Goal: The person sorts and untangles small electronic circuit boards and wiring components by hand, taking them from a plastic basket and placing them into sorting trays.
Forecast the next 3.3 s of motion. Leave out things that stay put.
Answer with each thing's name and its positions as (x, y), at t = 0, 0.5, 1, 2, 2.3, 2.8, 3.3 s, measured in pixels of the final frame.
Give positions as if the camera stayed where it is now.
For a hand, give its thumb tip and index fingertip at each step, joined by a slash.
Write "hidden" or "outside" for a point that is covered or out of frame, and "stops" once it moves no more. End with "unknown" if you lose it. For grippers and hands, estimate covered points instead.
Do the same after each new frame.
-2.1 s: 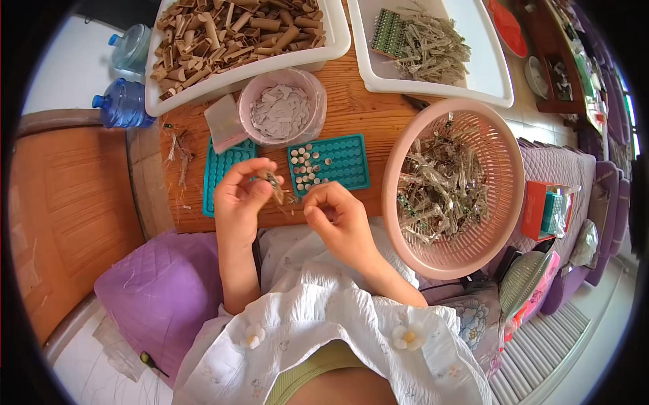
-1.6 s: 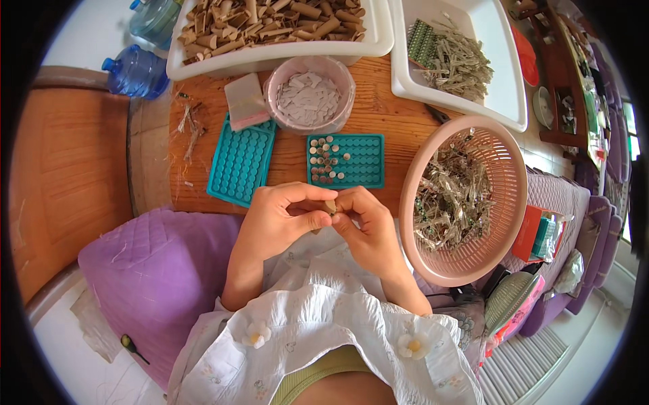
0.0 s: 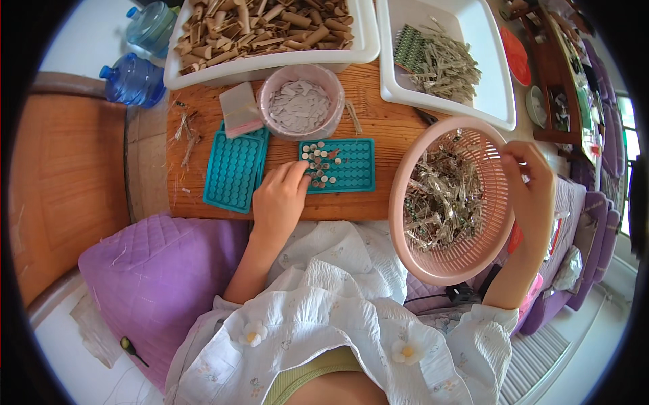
small green circuit piece with wires: hidden hidden (455, 211) (483, 196) (469, 192) (461, 196) (467, 201)
left hand: (305, 179)/(304, 164) (339, 147)/(340, 145) (356, 123)/(357, 118) (482, 194)/(493, 183) (466, 193)/(469, 183) (460, 190)/(466, 182) (459, 199)/(481, 198)
right hand: (508, 156)/(508, 150) (482, 205)/(484, 202) (454, 214)/(458, 209) (482, 207)/(471, 186) (475, 207)/(467, 194) (459, 200)/(454, 197) (463, 203)/(474, 197)

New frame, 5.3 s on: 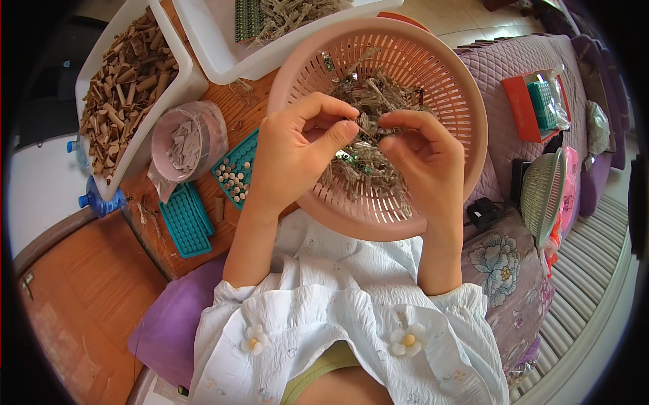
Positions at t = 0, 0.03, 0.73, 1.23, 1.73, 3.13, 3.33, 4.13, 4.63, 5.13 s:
small green circuit piece with wires: (365, 127) (364, 126) (367, 115) (339, 100) (337, 124) (342, 125) (345, 133) (342, 123) (340, 130) (325, 141)
left hand: (354, 127)/(352, 116) (354, 125)/(351, 114) (365, 117)/(355, 98) (354, 108)/(330, 82) (344, 131)/(341, 116) (344, 129)/(332, 104) (346, 129)/(331, 110) (353, 133)/(337, 106) (350, 138)/(339, 116) (336, 142)/(326, 125)
right hand: (379, 144)/(386, 123) (377, 145)/(384, 123) (374, 131)/(387, 123) (396, 119)/(408, 113) (421, 131)/(445, 96) (350, 154)/(356, 130) (353, 150)/(354, 139) (356, 153)/(358, 125) (343, 146)/(348, 128) (330, 155)/(325, 146)

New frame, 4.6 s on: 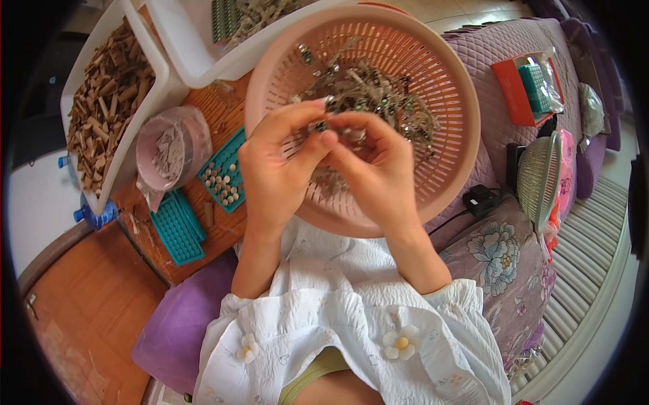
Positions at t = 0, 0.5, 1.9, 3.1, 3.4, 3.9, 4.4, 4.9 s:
green circuit board strip with wire bundles: hidden hidden hidden (433, 102) (414, 94) hidden hidden hidden
small green circuit piece with wires: (321, 126) (307, 139) hidden hidden hidden hidden hidden hidden
narrow brown-backed circuit strip: hidden hidden hidden hidden hidden (357, 142) (370, 144) (402, 177)
tangled clump of wires and circuit boards: (367, 106) (367, 106) (357, 106) (357, 110) stops
left hand: (332, 134)/(320, 111) (318, 139)/(306, 121) (332, 153)/(351, 131) (332, 157)/(342, 135) (349, 191)/(350, 185) (333, 153)/(341, 146) (341, 148)/(352, 141) (327, 179)/(346, 166)
right hand: (326, 143)/(330, 124) (313, 153)/(308, 143) (411, 130)/(416, 130) (439, 98)/(430, 100) (422, 92)/(414, 93) (407, 121)/(412, 100) (395, 136)/(379, 137) (409, 181)/(399, 167)

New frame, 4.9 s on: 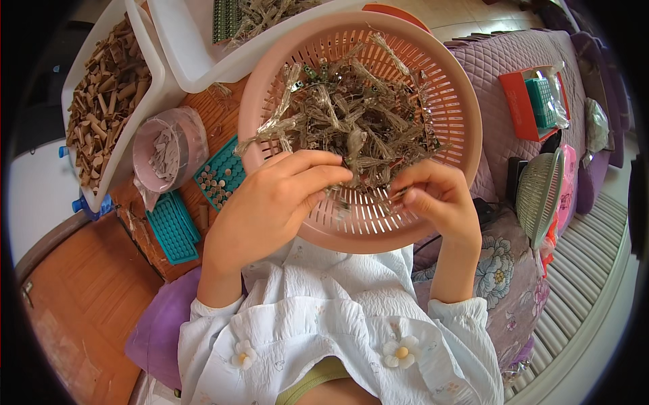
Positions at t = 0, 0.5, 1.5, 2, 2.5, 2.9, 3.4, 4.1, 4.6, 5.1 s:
green circuit board strip with wire bundles: hidden (426, 109) (490, 123) (495, 122) (478, 111) (465, 119) stops
tangled clump of wires and circuit boards: (350, 119) (350, 119) (361, 124) (374, 122) (390, 124) (374, 132) (372, 134) (355, 136) (361, 139) (386, 154)
left hand: (320, 193)/(340, 181) (344, 158)/(363, 143) (318, 174)/(333, 165) (311, 142)/(320, 127) (339, 115)/(335, 96) (326, 129)/(331, 68) (328, 155)/(362, 109) (367, 84)/(356, 44) (353, 111)/(339, 70) (364, 160)/(397, 125)
right hand: (404, 200)/(395, 184) (442, 133)/(445, 114) (499, 117)/(486, 100) (516, 123)/(492, 95) (495, 108)/(473, 80) (464, 110)/(462, 89) (457, 110)/(462, 95) (470, 100)/(467, 89) (468, 100)/(464, 88) (464, 102)/(463, 90)

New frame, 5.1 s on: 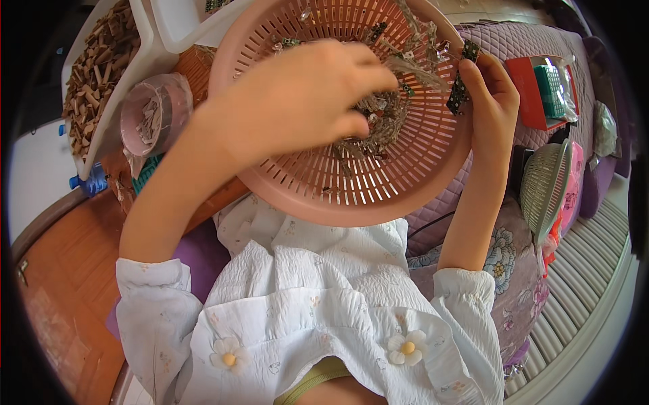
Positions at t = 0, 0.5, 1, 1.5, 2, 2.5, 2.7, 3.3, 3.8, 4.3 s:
green circuit board strip with wire bundles: (462, 77) (464, 75) (478, 60) (574, 29) hidden hidden outside (432, 19) (410, 47) (364, 101)
tangled clump of wires and circuit boards: (370, 106) (355, 79) (349, 108) (343, 113) (351, 108) (340, 106) stops
left hand: (348, 116)/(384, 79) (334, 49)/(331, 26) (293, 141)/(313, 119) (299, 133)/(302, 110) (295, 119)/(303, 108) (251, 34)/(257, 15) (200, 33)/(201, 14) (343, 120)/(355, 44) (210, 85)/(214, 90) (275, 85)/(273, 77)
right hand: (463, 62)/(462, 51) (469, 61)/(462, 50) (487, 58)/(473, 36) unknown

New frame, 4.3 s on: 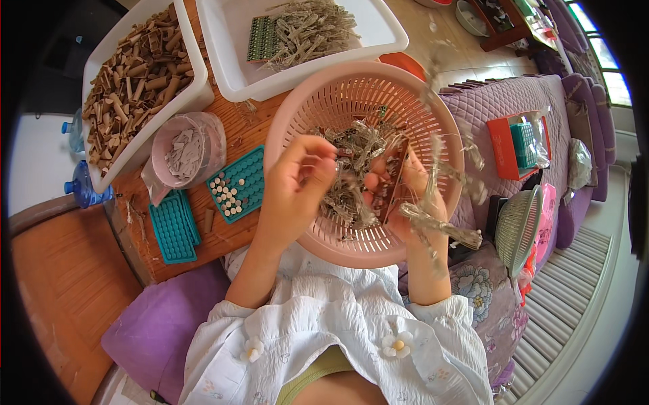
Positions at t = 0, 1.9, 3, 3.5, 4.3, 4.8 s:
green circuit board strip with wire bundles: (391, 180) (348, 198) (357, 216) (349, 162) (355, 158) (352, 152)
left hand: (331, 160)/(326, 152) (349, 230)/(342, 207) (354, 234)/(349, 232) (340, 171)/(338, 154) (365, 166)/(354, 139) (351, 158)/(350, 132)
right hand: (410, 158)/(394, 149) (337, 226)/(346, 204) (345, 238)/(356, 223) (348, 174)/(352, 163) (353, 162)/(360, 164) (351, 155)/(355, 160)

